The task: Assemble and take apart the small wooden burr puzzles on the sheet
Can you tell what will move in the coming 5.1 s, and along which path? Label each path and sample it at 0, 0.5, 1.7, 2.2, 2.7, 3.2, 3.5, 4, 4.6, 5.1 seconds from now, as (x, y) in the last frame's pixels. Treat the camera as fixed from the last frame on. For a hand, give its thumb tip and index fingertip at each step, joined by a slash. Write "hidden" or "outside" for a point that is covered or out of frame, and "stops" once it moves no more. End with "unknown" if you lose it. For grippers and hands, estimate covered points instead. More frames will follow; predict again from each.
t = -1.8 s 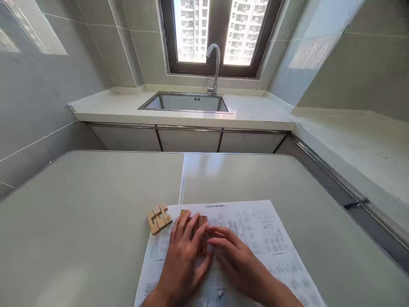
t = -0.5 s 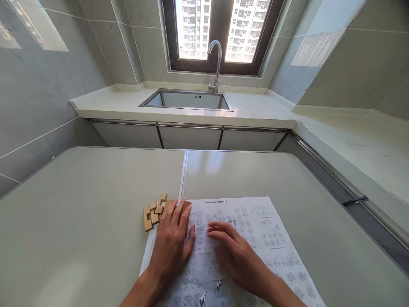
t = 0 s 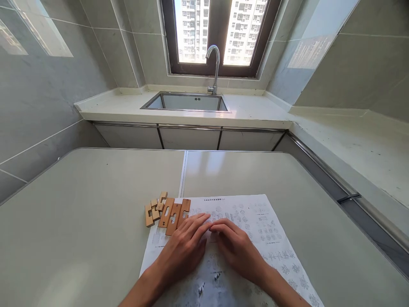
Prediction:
small pale notched wooden block: (149, 215) (149, 215) (149, 217) (151, 211) (152, 207) (151, 206) (151, 206) hidden hidden hidden
left hand: (202, 235)/(216, 223) (202, 236)/(215, 231) (160, 220)/(152, 198) (167, 211)/(161, 192) (165, 204)/(163, 190) (163, 204)/(159, 191) (165, 207)/(161, 193) (163, 209)/(164, 192) (162, 211)/(156, 211) (160, 210)/(153, 212)
right hand: (220, 235)/(209, 234) (220, 240)/(211, 243) (222, 242)/(215, 251) stops

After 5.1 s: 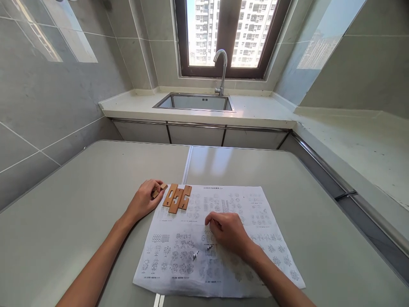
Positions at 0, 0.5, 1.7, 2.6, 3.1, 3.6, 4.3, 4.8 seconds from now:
small pale notched wooden block: hidden (145, 191) (202, 249) (216, 219) stops
small pale notched wooden block: hidden (152, 187) (203, 228) (211, 213) (209, 215) (209, 216) (209, 212) (207, 207)
small pale notched wooden block: (162, 187) (157, 184) (212, 214) (227, 199) (222, 203) (215, 210) (217, 209) (216, 206)
left hand: (164, 191)/(159, 193) (159, 188)/(155, 181) (215, 210)/(214, 223) (208, 210)/(217, 200) (211, 200)/(210, 194) (211, 202)/(216, 200) (220, 216)/(224, 201) (215, 204)/(216, 196)
right hand: (215, 221)/(208, 227) (215, 221)/(208, 227) (219, 209)/(216, 212) (236, 191)/(231, 194) (230, 196)/(227, 204) (212, 211)/(220, 215) (221, 203)/(226, 214) (219, 202)/(224, 215)

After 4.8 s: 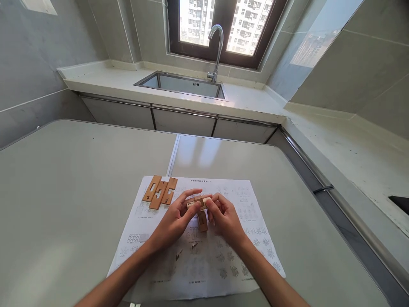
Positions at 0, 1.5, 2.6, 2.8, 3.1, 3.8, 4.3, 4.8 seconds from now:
small pale notched wooden block: (203, 222) (203, 222) (198, 215) (204, 208) (204, 205) stops
small pale notched wooden block: (193, 205) (201, 205) (187, 194) (190, 195) (195, 199) (200, 208) stops
small pale notched wooden block: (203, 203) (200, 209) (185, 191) (188, 192) (193, 195) (196, 201) stops
left hand: (202, 202)/(203, 192) (214, 227)/(204, 203) (196, 199)/(185, 187) (200, 205)/(188, 187) (202, 211)/(194, 189) (204, 219)/(202, 191) stops
right hand: (207, 198)/(211, 212) (210, 198)/(214, 212) (199, 216)/(200, 208) (205, 207)/(205, 204) (211, 204)/(206, 199) (210, 207)/(203, 201) (210, 207)/(204, 201) (209, 207)/(206, 198)

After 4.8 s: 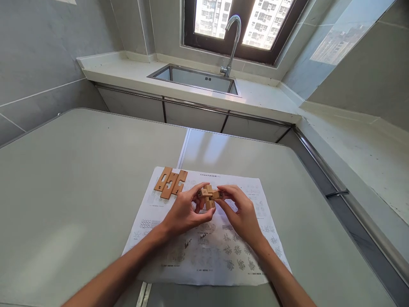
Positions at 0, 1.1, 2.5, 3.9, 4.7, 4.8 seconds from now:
flat wooden slat with closed slot: (163, 179) (163, 179) (163, 179) hidden (194, 190) (194, 190)
flat wooden slat with narrow notch: (169, 185) (169, 185) (169, 185) (176, 180) (198, 203) (199, 204)
flat wooden slat with wide notch: (180, 182) (180, 182) (180, 182) (182, 182) (206, 207) (207, 207)
small pale notched wooden block: (215, 194) (217, 197) (247, 179) (255, 182) stops
small pale notched wooden block: (210, 199) (212, 200) (243, 178) (252, 182) stops
small pale notched wooden block: (205, 192) (205, 195) (241, 182) (247, 183) stops
left hand: (214, 210)/(213, 185) (217, 212)/(215, 187) (215, 203)/(214, 191) (184, 179)/(179, 166) (194, 189)/(194, 182) (194, 189)/(191, 185)
right hand: (219, 199)/(216, 190) (218, 201)/(215, 194) (246, 182)/(246, 187) (242, 183)/(244, 184) (205, 213)/(208, 192) (203, 216)/(208, 191)

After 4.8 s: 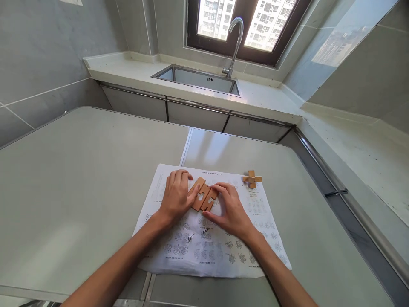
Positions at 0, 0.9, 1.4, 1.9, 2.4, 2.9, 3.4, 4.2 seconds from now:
flat wooden slat with closed slot: (196, 186) (199, 181) (200, 176) (204, 175) (204, 177) (208, 179) (207, 176) (216, 185)
flat wooden slat with wide notch: (210, 200) (225, 191) (222, 203) (217, 184) (216, 186) (217, 187) (213, 189) (212, 185)
left hand: (196, 185)/(193, 181) (199, 182)/(197, 186) (199, 175)/(200, 185) (201, 181)/(207, 177) (204, 187)/(210, 172) (207, 192)/(215, 172) (201, 186)/(210, 172) (210, 195)/(222, 182)
right hand: (205, 211)/(209, 187) (223, 193)/(228, 175) (230, 185)/(223, 194) (224, 187)/(223, 194) (219, 189)/(222, 196) (219, 189)/(221, 196) (216, 196)/(213, 197) (215, 194)/(215, 201)

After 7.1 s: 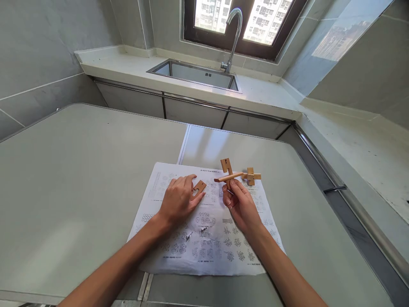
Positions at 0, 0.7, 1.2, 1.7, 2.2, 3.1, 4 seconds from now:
flat wooden slat with closed slot: (229, 177) (229, 177) (228, 179) (229, 179) (227, 181) (218, 191) (209, 197)
flat wooden slat with narrow notch: (198, 188) (198, 183) (211, 178) (216, 185) (218, 190) (219, 191) (220, 195)
flat wooden slat with wide notch: (228, 171) (227, 172) (224, 172) (221, 172) (222, 173) (219, 178) (214, 186)
left hand: (202, 192)/(198, 180) (203, 186)/(198, 191) (203, 178)/(200, 184) (208, 185)/(207, 191) (210, 187)/(207, 193) stops
right hand: (230, 181)/(226, 184) (230, 181)/(226, 183) (228, 182)/(224, 187) (224, 187)/(220, 190) (224, 189)/(221, 193) (222, 194)/(212, 197) (215, 202)/(214, 215)

